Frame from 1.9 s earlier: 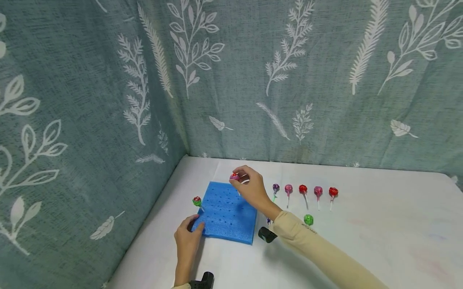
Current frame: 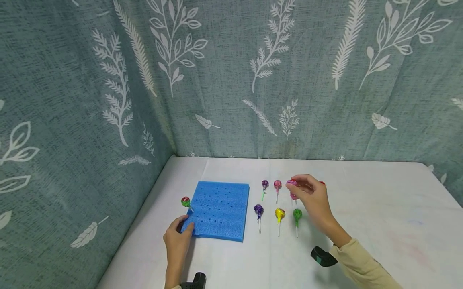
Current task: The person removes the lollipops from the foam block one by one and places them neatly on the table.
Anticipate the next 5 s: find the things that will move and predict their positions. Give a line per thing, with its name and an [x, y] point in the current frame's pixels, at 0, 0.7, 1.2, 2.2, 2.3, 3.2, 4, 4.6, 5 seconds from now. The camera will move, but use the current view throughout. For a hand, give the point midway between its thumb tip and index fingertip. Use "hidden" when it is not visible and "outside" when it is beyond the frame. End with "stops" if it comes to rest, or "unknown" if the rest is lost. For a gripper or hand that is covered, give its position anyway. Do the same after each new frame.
pink lollipop: [292, 185] [311, 191] [314, 201] [310, 209] [310, 209] stops
right hand: [283, 182] [304, 187] [305, 196] [300, 204] [300, 205] [300, 208] [299, 195] [277, 188] [263, 184]

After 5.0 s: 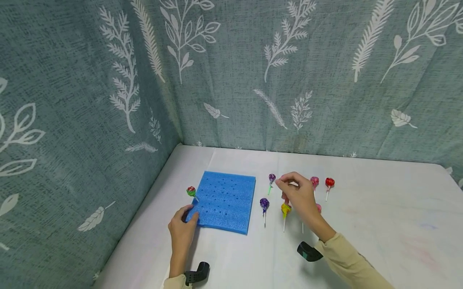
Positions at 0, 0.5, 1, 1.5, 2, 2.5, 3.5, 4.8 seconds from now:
green and red lollipop: [191, 191] [191, 191] [191, 191] [191, 191] [191, 191] [191, 197] [198, 193] [227, 184]
right hand: [272, 180] [255, 174] [234, 172] [209, 178] [183, 184] [179, 198] [188, 194] [217, 184]

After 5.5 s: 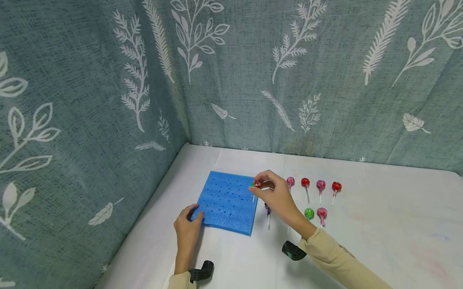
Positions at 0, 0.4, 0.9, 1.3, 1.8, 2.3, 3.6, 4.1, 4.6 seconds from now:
green and red lollipop: [256, 185] [266, 184] [280, 184] [291, 185] [308, 187] [324, 195] [340, 216] stops
right hand: [246, 184] [257, 184] [270, 183] [281, 184] [298, 184] [311, 191] [327, 209] [330, 216] [329, 215]

